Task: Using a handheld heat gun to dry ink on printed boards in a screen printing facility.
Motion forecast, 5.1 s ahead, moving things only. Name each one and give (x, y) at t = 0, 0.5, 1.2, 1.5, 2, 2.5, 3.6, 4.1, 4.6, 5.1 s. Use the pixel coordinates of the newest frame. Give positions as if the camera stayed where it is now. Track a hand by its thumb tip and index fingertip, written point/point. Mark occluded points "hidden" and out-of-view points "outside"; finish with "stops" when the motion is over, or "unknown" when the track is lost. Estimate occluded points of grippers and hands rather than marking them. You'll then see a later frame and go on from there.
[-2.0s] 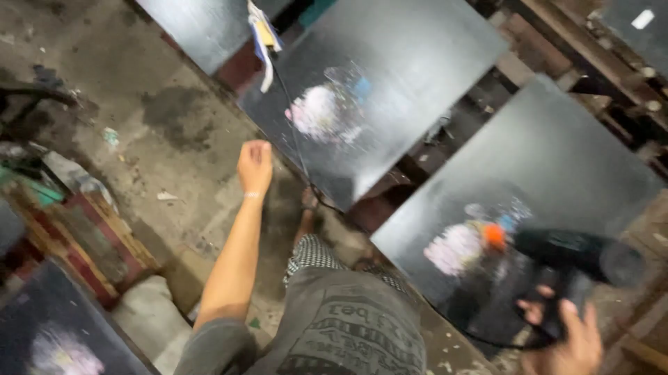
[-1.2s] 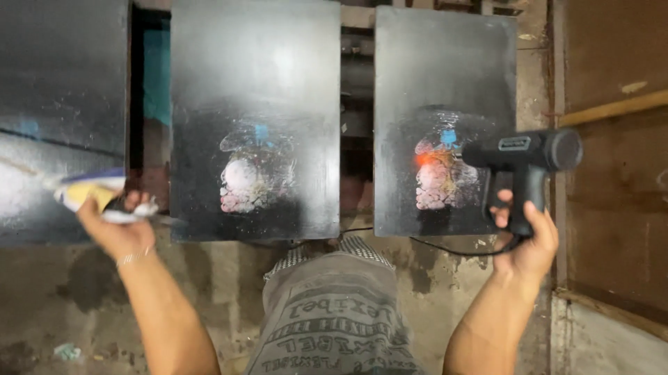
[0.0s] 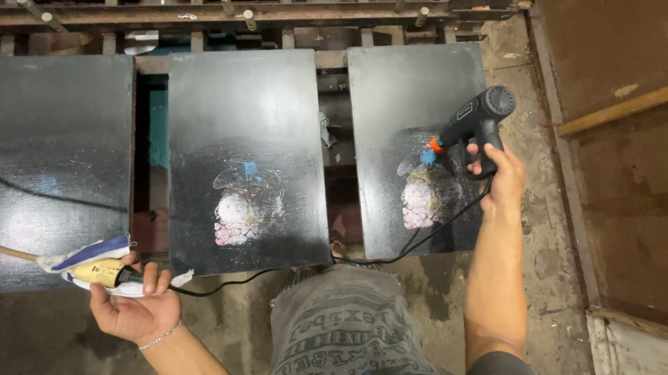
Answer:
black heat gun: (479, 120) (478, 110) (442, 113) (466, 121) (518, 131) (490, 118) (484, 107) (461, 124) (362, 157) (243, 184)
tan extension cord with cloth-wrapped yellow socket: (97, 270) (103, 271) (110, 278) (117, 274) (130, 264) (131, 271) (155, 300) (155, 317) outside outside
left hand: (96, 285)/(126, 264) (101, 289)/(118, 260) (111, 294)/(119, 269) (116, 290)/(126, 265) (128, 279)/(149, 261) (131, 286)/(134, 261) (143, 320)/(157, 287) (148, 337)/(171, 309) outside/(130, 356) outside
right hand: (486, 147)/(482, 140) (485, 138)/(480, 130) (460, 139)/(453, 129) (481, 150)/(474, 139) (523, 163)/(518, 154) (499, 151)/(495, 137) (497, 137)/(487, 126) (485, 158)/(474, 151) (396, 190)/(383, 174) (275, 214)/(271, 195)

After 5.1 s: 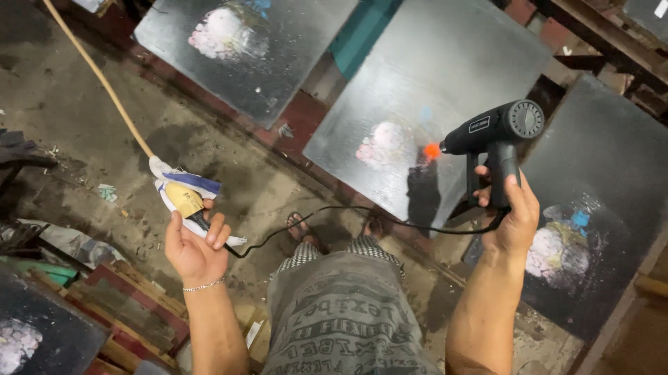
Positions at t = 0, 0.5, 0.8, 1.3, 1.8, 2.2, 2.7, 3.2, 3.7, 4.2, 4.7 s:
black heat gun: (496, 131) (437, 89) (422, 67) (445, 81) (413, 87) (287, 97) (170, 247) (135, 371) outside outside outside
tan extension cord with cloth-wrapped yellow socket: (184, 197) (151, 170) (169, 147) (196, 116) (200, 150) (166, 256) hidden hidden hidden hidden outside
left hand: (176, 216)/(197, 204) (142, 186)/(164, 180) (160, 160)/(183, 156) (187, 128)/(208, 126) (206, 164)/(227, 158) (189, 297)/(187, 257) unknown
right hand: (512, 177)/(504, 158) (455, 128)/(453, 111) (441, 105)/(438, 90) (463, 117)/(460, 102) (343, 133)/(350, 147) (258, 146)/(272, 156) (226, 228)/(241, 229) unknown

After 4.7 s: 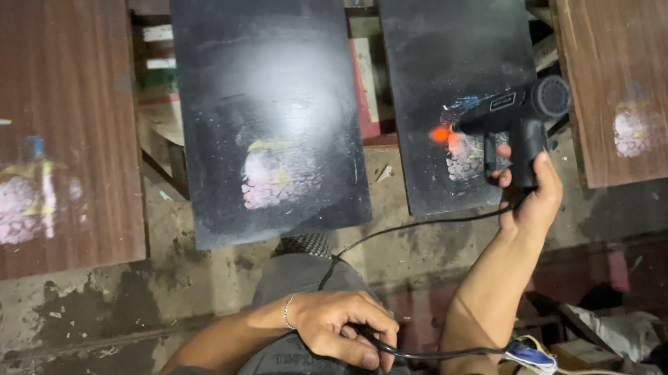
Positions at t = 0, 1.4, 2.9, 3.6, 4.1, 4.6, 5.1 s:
black heat gun: (518, 112) (568, 38) (546, 54) (586, 48) (533, 66) (617, 94) outside
tan extension cord with cloth-wrapped yellow socket: (530, 354) (597, 163) (651, 193) (663, 193) (657, 204) outside outside
left hand: (378, 362)/(386, 368) (471, 187)/(488, 203) (508, 203)/(523, 214) (505, 205)/(517, 213) (500, 206)/(512, 218) (589, 273)/(576, 276) outside
right hand: (539, 154)/(520, 143) (601, 65)/(575, 67) (587, 82)/(562, 74) (619, 80)/(594, 73) (585, 94)/(557, 83) (665, 131)/(637, 114) outside

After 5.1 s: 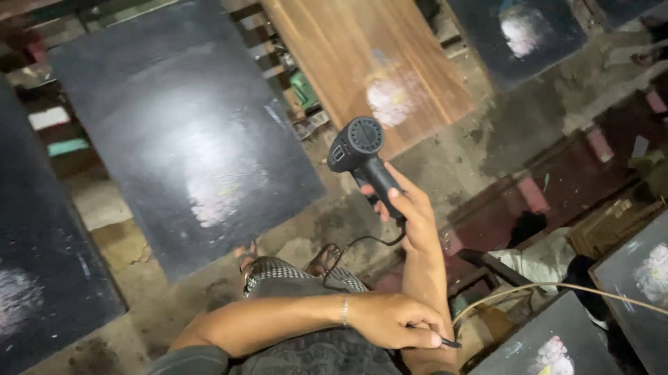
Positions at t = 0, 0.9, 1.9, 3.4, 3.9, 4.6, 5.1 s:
black heat gun: (358, 154) (487, 132) (535, 360) outside outside outside outside
tan extension cord with cloth-wrapped yellow socket: (384, 326) (524, 332) (512, 195) (569, 226) (566, 223) (573, 233) (583, 248)
left hand: (435, 339)/(443, 341) (581, 367)/(560, 335) (553, 182)/(567, 192) (629, 201)/(650, 207) (617, 194)/(644, 196) (616, 215)/(644, 220) (626, 230)/(655, 237)
right hand: (390, 191)/(385, 162) (478, 166)/(492, 149) (507, 371)/(511, 368) outside outside outside outside

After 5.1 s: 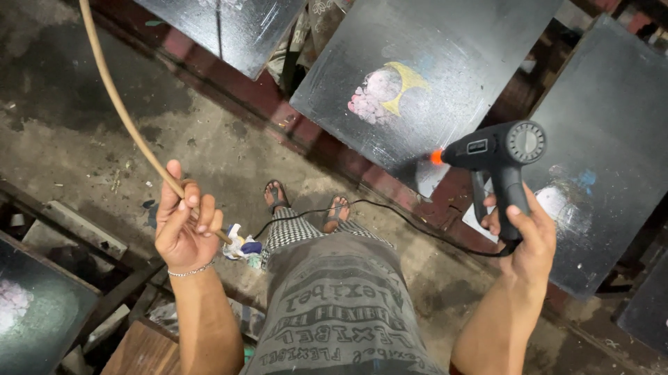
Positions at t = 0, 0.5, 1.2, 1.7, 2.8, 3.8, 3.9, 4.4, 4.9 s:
black heat gun: (497, 154) (538, 106) (535, 93) (498, 133) (559, 65) (504, 143) (515, 132) (555, 69) (509, 98)
tan extension cord with cloth-wrapped yellow socket: (242, 246) (249, 244) (261, 231) (262, 231) (245, 234) (255, 233) (254, 235) (238, 238) (198, 214)
left hand: (188, 204)/(175, 165) (192, 207)/(179, 166) (204, 194)/(194, 153) (208, 193)/(197, 146) (183, 204)/(175, 161) (197, 200)/(192, 151) (196, 201)/(191, 153) (172, 207)/(164, 163) (137, 175)/(133, 132)
right hand: (510, 209)/(507, 175) (547, 156)/(542, 129) (547, 143)/(542, 115) (518, 187)/(516, 153) (569, 117)/(561, 93) (527, 198)/(523, 162) (535, 187)/(533, 150) (563, 119)/(557, 92) (522, 148)/(522, 119)

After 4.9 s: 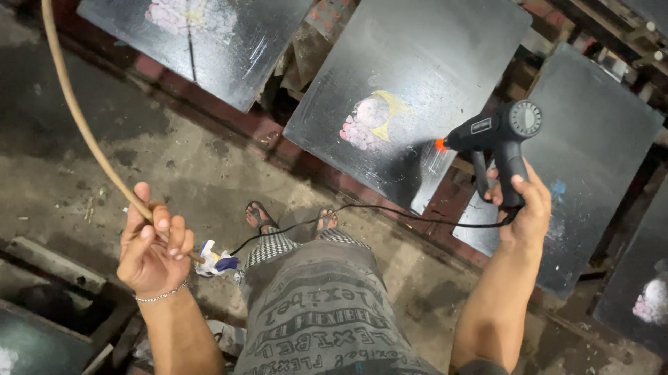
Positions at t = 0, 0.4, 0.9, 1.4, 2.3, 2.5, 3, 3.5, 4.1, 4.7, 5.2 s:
black heat gun: (499, 132) (482, 159) (499, 144) (533, 103) (307, 107) (235, 73) (224, 2) outside outside outside outside
tan extension cord with cloth-wrapped yellow socket: (215, 261) (203, 236) (210, 220) (217, 220) (35, 238) (19, 233) (28, 192) (61, 157) (61, 143) (55, 133) (41, 130)
left hand: (151, 230)/(145, 186) (144, 197)/(142, 152) (149, 180)/(148, 136) (137, 179)/(139, 142) (9, 170)/(18, 132) outside/(13, 136) outside/(8, 114) (33, 108)/(45, 89) (25, 93)/(38, 77) (18, 84)/(30, 68) (8, 76)/(22, 61)
right hand: (514, 179)/(510, 148) (498, 208)/(499, 176) (513, 191)/(515, 164) (536, 152)/(538, 124) (319, 170)/(329, 134) (252, 130)/(268, 94) (250, 47)/(254, 21) outside (249, 15)/outside outside outside

